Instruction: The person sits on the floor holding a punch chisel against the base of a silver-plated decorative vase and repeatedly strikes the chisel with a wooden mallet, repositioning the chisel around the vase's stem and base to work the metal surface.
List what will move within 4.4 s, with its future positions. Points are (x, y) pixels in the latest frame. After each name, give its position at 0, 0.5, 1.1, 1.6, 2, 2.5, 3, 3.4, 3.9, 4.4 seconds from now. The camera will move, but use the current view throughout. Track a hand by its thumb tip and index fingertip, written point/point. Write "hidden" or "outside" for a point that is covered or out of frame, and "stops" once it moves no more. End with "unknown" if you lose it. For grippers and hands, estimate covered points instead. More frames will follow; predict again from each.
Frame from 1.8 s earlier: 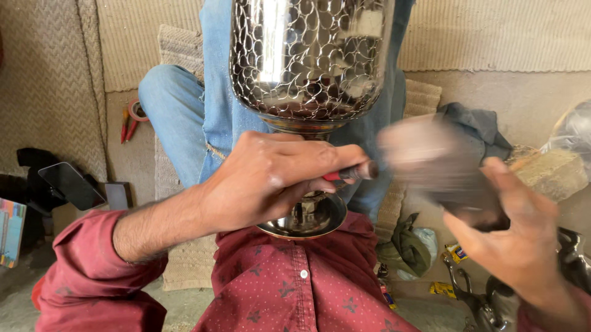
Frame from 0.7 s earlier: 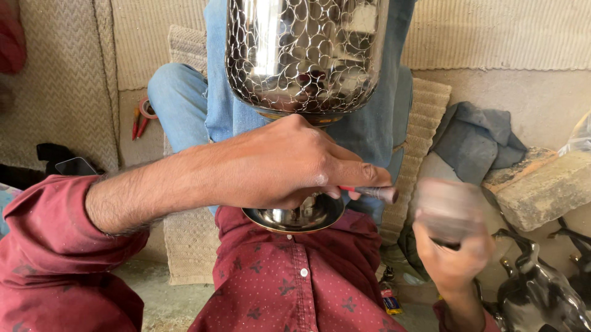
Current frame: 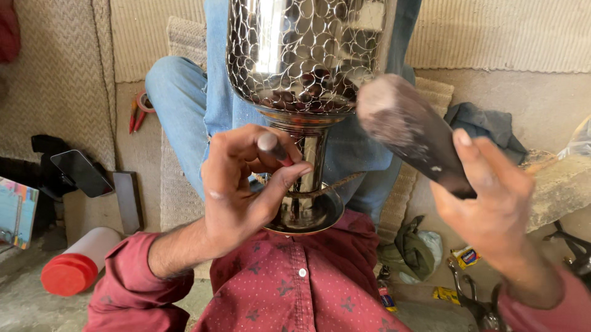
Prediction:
dark wooden mallet: (417, 136) (364, 152) (380, 128) (419, 149) (452, 170) (427, 189) (400, 172) (411, 182) (520, 262) (528, 208)
punch chisel with red band: (278, 152) (282, 159) (286, 166) (319, 158) (362, 175) (265, 151) (253, 166) (246, 174) (271, 144) (363, 166)
engraved silver vase: (305, 87) (305, 87) (305, 87) (305, 87) (305, 87) (305, 87) (313, 75) (316, 76) (309, 81) (309, 81)
left hand: (301, 165)/(271, 138) (284, 184)/(251, 158) (293, 172)/(270, 151) (314, 170)/(325, 133) (317, 189)/(380, 159) (291, 191)/(298, 182) unknown
right hand: (441, 168)/(462, 135) (509, 150)/(407, 153) (487, 175)/(435, 123) (462, 194)/(462, 124) (420, 202)/(461, 169) (362, 215)/(375, 199) (352, 210)/(377, 169) (350, 216)/(389, 171) (408, 245)/(508, 198) (411, 220)/(478, 199)

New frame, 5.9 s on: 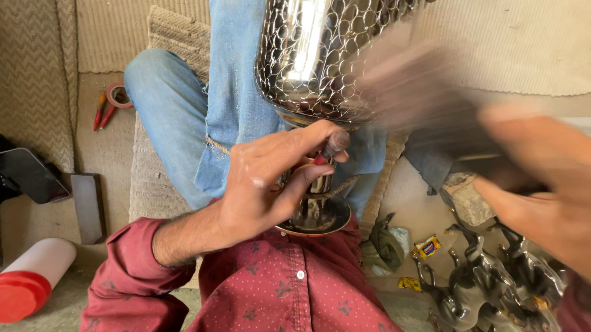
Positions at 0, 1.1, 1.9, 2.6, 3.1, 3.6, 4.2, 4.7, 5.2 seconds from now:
dark wooden mallet: (448, 115) (417, 133) (457, 163) (432, 218) (506, 118) (398, 110) (528, 116) (500, 194) (464, 221)
punch chisel with red band: (329, 151) (305, 160) (369, 150) (390, 195) (348, 140) (315, 142) (302, 132) (394, 162) (392, 195)
left hand: (320, 164)/(334, 123) (315, 165)/(296, 138) (342, 165)/(388, 132) (340, 182)/(405, 182) (325, 156)/(361, 121) (319, 154)/(316, 116) (323, 150)/(302, 118) (336, 171)/(412, 148) (345, 184)/(412, 188)
right hand: (472, 174)/(478, 135) (500, 170)/(469, 98) (420, 201)/(464, 171) (404, 210)/(441, 209) (452, 182)/(495, 143) (464, 152)/(456, 71) (457, 193)/(499, 86) (413, 228)/(473, 208) (418, 226)/(473, 227)

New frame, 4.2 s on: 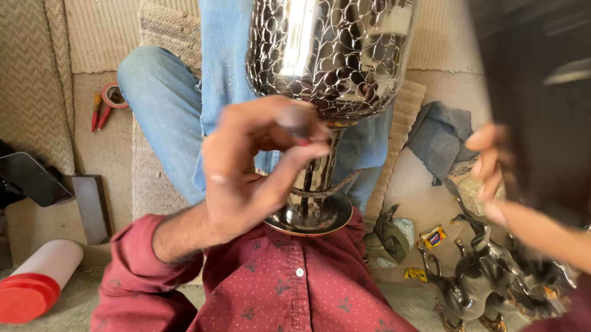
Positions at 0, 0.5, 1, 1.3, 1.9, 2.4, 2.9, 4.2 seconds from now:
dark wooden mallet: (540, 101) (509, 184) (471, 212) (481, 260) (516, 271) (474, 176) (520, 79) (468, 204)
punch chisel with red band: (297, 127) (395, 155) (394, 189) (380, 206) (391, 200) (407, 171) (350, 123) (396, 184)
left hand: (320, 145)/(296, 112) (335, 166)/(414, 139) (344, 180)/(416, 182) (349, 193)/(411, 210) (361, 186)/(415, 195) (348, 166)/(422, 148) (325, 144)/(349, 100) (339, 176)/(417, 169)
right hand: (463, 186)/(508, 69) (418, 220)/(480, 199) (423, 218)/(480, 218) (420, 221)/(454, 229) (430, 219)/(492, 240) (438, 206)/(505, 198) (482, 146)/(498, 101) (452, 204)/(501, 209)

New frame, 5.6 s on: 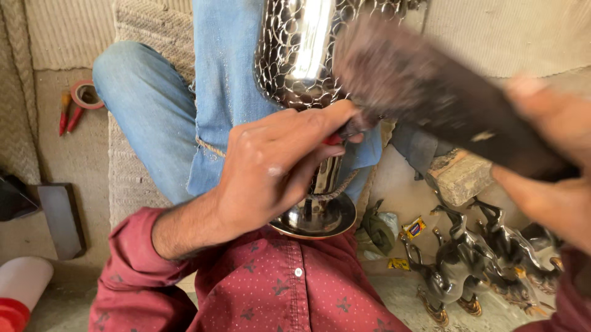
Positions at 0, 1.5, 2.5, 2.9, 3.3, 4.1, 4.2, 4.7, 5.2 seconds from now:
dark wooden mallet: (448, 100) outside (472, 211) (496, 194) (501, 187) (451, 91) (414, 96) (389, 96) (390, 21)
punch chisel with red band: (347, 131) (323, 125) (388, 165) (383, 146) (384, 142) (338, 119) (324, 126) (291, 130) (275, 130)
left hand: (327, 144)/(351, 111) (324, 135)/(328, 102) (336, 158)/(400, 142) (320, 159)/(397, 125) (322, 160)/(396, 121) (316, 136)/(345, 94) (317, 134)/(330, 102) (304, 138)/(269, 114) (307, 139)/(263, 117)
right hand: (484, 159)/(547, 77) (495, 145)/(493, 94) (404, 194)/(475, 196) (438, 182)/(513, 178) (447, 182)/(548, 180) (465, 146)/(511, 72) (469, 140)/(497, 53) (510, 128)/(439, 64) (532, 108)/(480, 33)

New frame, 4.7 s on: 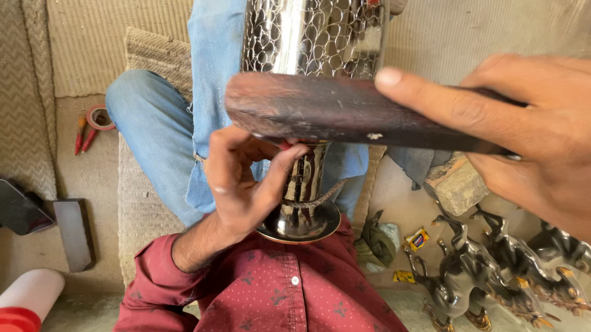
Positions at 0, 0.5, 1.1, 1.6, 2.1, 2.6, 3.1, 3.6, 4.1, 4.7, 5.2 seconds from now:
dark wooden mallet: (369, 113) (362, 51) (393, 103) (388, 89) (390, 76) (385, 114) (439, 131) (495, 133) (372, 110) (337, 103) (380, 82)
punch chisel with red band: (285, 144) (270, 144) (305, 136) (302, 133) (292, 136) (300, 144) (361, 149) (362, 149) (300, 142) (288, 151) (279, 158)
left hand: (297, 151)/(265, 131) (300, 152)/(259, 133) (311, 145)/(301, 120) (306, 149)/(302, 124) (306, 146)/(290, 119) (309, 148)/(300, 128) (314, 160)/(365, 129) (313, 158)/(362, 127) (306, 144)/(297, 120) (297, 156)/(265, 140) (299, 155)/(272, 145)
right hand: (480, 138)/(407, 85) (492, 120)/(429, 61) (481, 134)/(443, 55) (470, 126)/(445, 51) (486, 135)/(445, 65) (471, 151)/(426, 81) (455, 171)/(493, 133) (456, 172)/(496, 142) (460, 139)/(437, 81) (465, 135)/(420, 89) (464, 143)/(413, 115)

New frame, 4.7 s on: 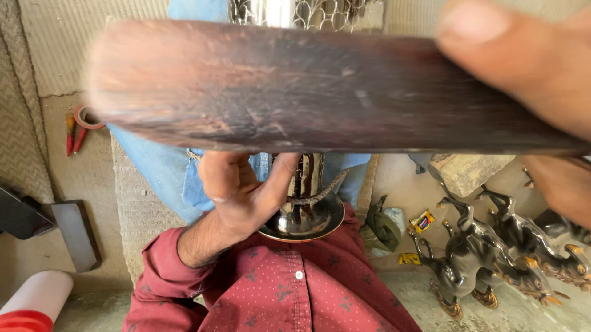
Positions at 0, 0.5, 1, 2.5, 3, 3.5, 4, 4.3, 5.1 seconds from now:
dark wooden mallet: (332, 90) (379, 65) (357, 87) (367, 146) (365, 149) (386, 100) (298, 133) (323, 151) (330, 139)
punch chisel with red band: (283, 145) (274, 153) (286, 134) (294, 239) (254, 186) (261, 172) (257, 177) (267, 181) (272, 175)
engraved silver vase: (303, 92) (303, 92) (303, 92) (288, 94) (289, 87) (298, 103) stops
left hand: (293, 149)/(258, 135) (295, 147)/(265, 140) (297, 142)/(278, 137) (301, 255)/(339, 241) (248, 192)/(255, 179) (281, 183)/(249, 157) (280, 185)/(240, 165) (280, 186)/(235, 165) (284, 182)/(253, 165)
right hand: (472, 119)/(423, 72) (470, 127)/(416, 100) (438, 129)/(414, 57) (332, 200)/(342, 154) (337, 197)/(346, 166) (390, 160)/(430, 93) (424, 159)/(378, 104) (429, 165)/(333, 126) (435, 163)/(373, 113)

